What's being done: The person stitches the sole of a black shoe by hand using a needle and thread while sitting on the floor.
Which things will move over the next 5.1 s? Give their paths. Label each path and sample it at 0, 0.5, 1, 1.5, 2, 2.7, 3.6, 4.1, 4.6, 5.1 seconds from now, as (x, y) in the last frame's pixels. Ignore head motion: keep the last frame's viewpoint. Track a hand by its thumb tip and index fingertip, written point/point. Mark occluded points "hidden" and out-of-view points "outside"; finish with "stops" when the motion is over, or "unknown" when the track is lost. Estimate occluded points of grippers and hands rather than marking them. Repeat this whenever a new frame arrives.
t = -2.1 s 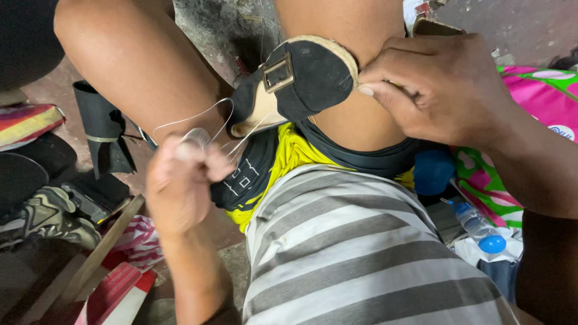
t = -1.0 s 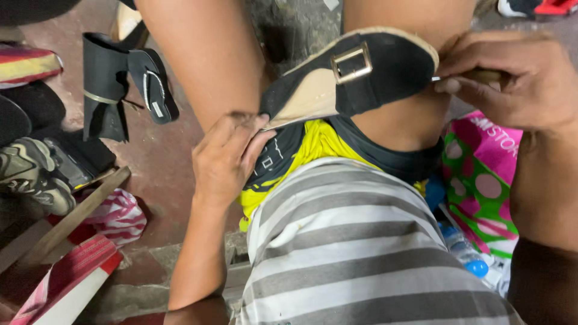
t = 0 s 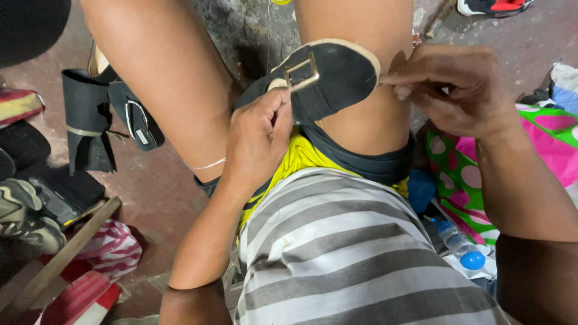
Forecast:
black shoe with gold buckle: (309, 85) (305, 81) (304, 78) (301, 79) (302, 78) (307, 81) (322, 48) (352, 80) (305, 76) (302, 94)
wooden-handled stitching awl: (424, 86) (423, 86) (419, 88) (409, 83) (396, 80) (389, 77) (432, 80) (410, 89) (438, 87) (495, 40)
white thread: (210, 164) (210, 162) (206, 162) (298, 120) (294, 121) (374, 80) (388, 76) (379, 66) (389, 93) (413, 66)
left hand: (285, 98)/(290, 96) (302, 99)/(311, 107) (307, 96)/(306, 116) (307, 102)/(313, 112) (308, 102)/(308, 116) (308, 108)/(313, 108) (365, 95)/(368, 63) (383, 73)/(389, 51) (378, 111)/(413, 42) (401, 141)/(396, 25)
right hand: (413, 91)/(389, 79) (396, 87)/(386, 74) (400, 85)/(382, 76) (386, 87)/(381, 79) (377, 87)/(376, 76) (370, 96)/(403, 72) (389, 102)/(442, 84) (381, 91)/(396, 74) (403, 99)/(402, 99) (480, 43)/(513, 5)

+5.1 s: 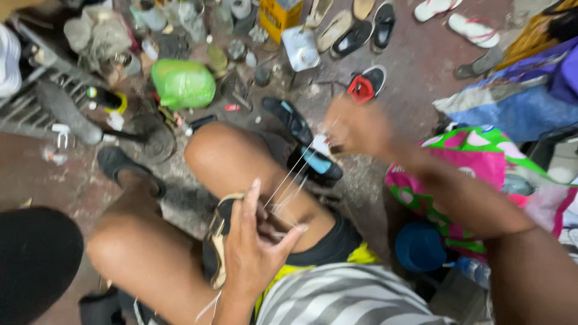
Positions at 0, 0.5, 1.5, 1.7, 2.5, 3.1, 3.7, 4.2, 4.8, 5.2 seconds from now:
black shoe with gold buckle: (220, 231) (216, 226) (240, 208) (241, 210) (241, 213) (238, 205) (238, 212) (237, 213) (232, 214) (227, 220)
wooden-handled stitching awl: (336, 140) (292, 212) (267, 178) (253, 180) (291, 181) (290, 170) (291, 185) (296, 187) (284, 182) (250, 213)
white thread: (291, 179) (273, 206) (250, 194) (247, 195) (202, 271) (169, 262) (175, 250) stops
left hand: (302, 226)/(253, 176) (291, 219)/(254, 177) (235, 262)/(216, 257) (230, 265)/(205, 258) (150, 314)/(154, 307) (200, 267)/(192, 252) (220, 240)/(215, 268) (219, 242)/(214, 273) (230, 240)/(229, 248) (234, 247)/(228, 266)
right hand: (330, 145)/(332, 122) (299, 202)/(285, 191) (268, 180)/(255, 184) (259, 186)/(243, 188) (273, 214)/(269, 171) (268, 199)/(268, 167) (273, 212)/(267, 166) (276, 220)/(263, 168) (263, 189)/(273, 190) (235, 215)/(250, 209)

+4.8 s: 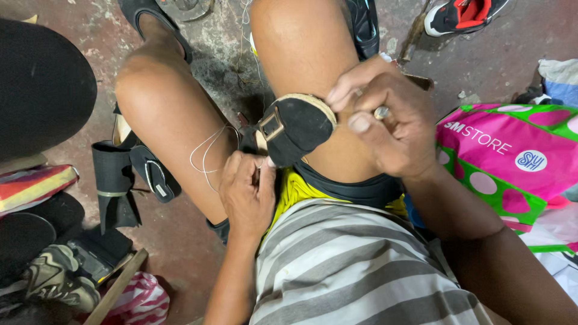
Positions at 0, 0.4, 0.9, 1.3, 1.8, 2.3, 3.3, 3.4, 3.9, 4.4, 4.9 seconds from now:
black shoe with gold buckle: (285, 132) (275, 137) (277, 145) (285, 126) (276, 118) (261, 126) (269, 117) (274, 115) (278, 117) (278, 116) (285, 109)
wooden-handled stitching awl: (381, 114) (313, 138) (312, 134) (325, 120) (411, 73) (387, 133) (364, 133) (379, 133) (372, 135) (359, 136) (388, 107)
white thread: (210, 152) (208, 150) (204, 163) (261, 139) (322, 96) (326, 97) (239, 106) (241, 109) (246, 109) (246, 111) (235, 124)
left hand: (268, 160)/(264, 167) (269, 167)/(257, 185) (253, 174)/(249, 185) (271, 155)/(243, 116) (262, 119)/(251, 75) (248, 129)/(242, 82) (317, 137)/(268, 72) (324, 136)/(275, 74) (324, 138)/(282, 81) (328, 136)/(285, 81) (235, 141)/(234, 120)
right hand: (350, 115)/(358, 120) (294, 134)/(315, 134) (299, 130)/(315, 128) (313, 125)/(322, 119) (376, 81)/(360, 75) (360, 119)/(353, 104) (362, 130)/(344, 116) (364, 131)/(347, 120) (361, 132)/(349, 126) (346, 136)/(355, 134) (362, 112)/(361, 105)

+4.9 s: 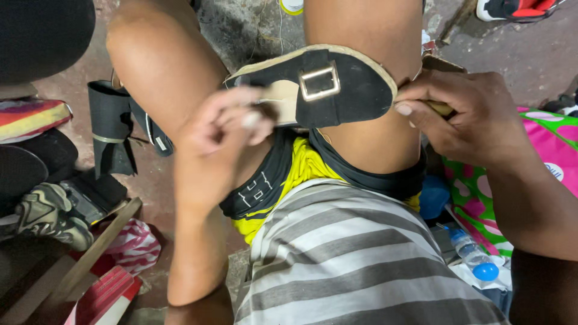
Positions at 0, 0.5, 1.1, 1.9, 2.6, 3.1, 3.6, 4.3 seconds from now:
black shoe with gold buckle: (312, 88) (316, 87) (321, 84) (296, 88) (301, 98) (303, 95) stops
wooden-handled stitching awl: (433, 107) (444, 99) (457, 100) (436, 113) (417, 119) (401, 119) (394, 112) (415, 107)
white thread: (253, 99) (214, 136) (253, 153) (198, 132) (201, 133) (197, 134) (195, 131) (203, 135)
left hand: (250, 120)/(252, 94) (138, 163)/(120, 144) (214, 172)/(206, 166) (293, 105)/(291, 116) (298, 109)/(293, 128) (300, 109)/(291, 129) (301, 115)/(304, 122) (296, 108)/(309, 96)
right hand: (401, 107)/(402, 98) (413, 99)/(419, 99) (433, 99)/(433, 91) (410, 111)/(398, 104) (395, 127)/(395, 116) (383, 127)/(391, 114) (379, 125)/(398, 98) (374, 120)/(427, 103)

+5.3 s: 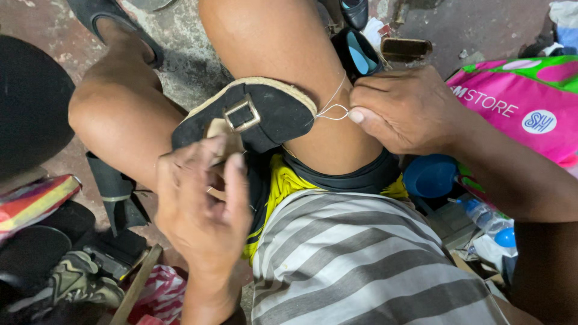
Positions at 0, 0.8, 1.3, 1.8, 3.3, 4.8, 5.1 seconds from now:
black shoe with gold buckle: (244, 119) (243, 119) (240, 124) (234, 131) (232, 133) (263, 115) (262, 112)
wooden-handled stitching awl: (356, 111) (340, 123) (349, 138) (519, 23) hidden (367, 114) (365, 110)
white thread: (332, 111) (313, 129) (340, 139) (348, 109) (359, 99) (196, 166) (187, 160)
left hand: (232, 155)/(215, 137) (310, 135)/(307, 110) (343, 151)/(338, 90) (355, 160)/(328, 90) (369, 166)/(324, 92) (153, 189)/(158, 197) (128, 179)/(130, 179)
right hand: (356, 116)/(366, 110) (334, 127)/(339, 116) (330, 143)/(331, 132) outside outside (327, 127)/(343, 79) (323, 124)/(338, 72)

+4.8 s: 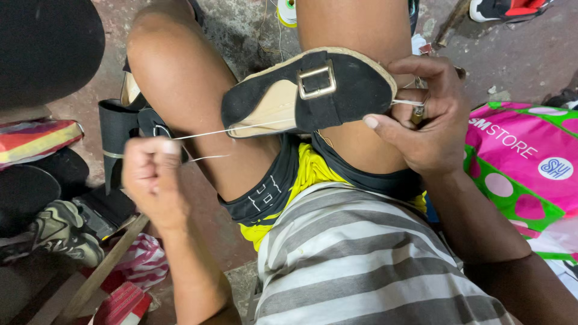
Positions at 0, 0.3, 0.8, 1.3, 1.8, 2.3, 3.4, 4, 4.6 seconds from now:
black shoe with gold buckle: (309, 92) (309, 89) (315, 89) (307, 101) (311, 100) (313, 96) (311, 104) (287, 114) (284, 132)
wooden-handled stitching awl: (418, 112) (418, 107) (423, 109) (444, 142) (412, 125) (455, 129) (427, 125) (454, 134) (441, 125)
white thread: (230, 130) (219, 123) (198, 123) (395, 126) (275, 119) (212, 113) (400, 124) (365, 106) (364, 113)
left hand: (177, 147)/(179, 156) (149, 132)/(150, 133) (298, 128)/(280, 124) (280, 117)/(258, 132) (270, 110)/(262, 127) (294, 114)/(287, 109) (354, 145)/(297, 56) (257, 124)/(265, 57) (260, 158)/(241, 59)
right hand: (372, 117)/(401, 72) (370, 114)/(398, 64) (371, 115)/(403, 61) (405, 174)/(418, 85) (360, 143)/(393, 89) (429, 126)/(430, 127) (445, 93)/(432, 100) (486, 105)/(445, 115) (471, 95)/(442, 83)

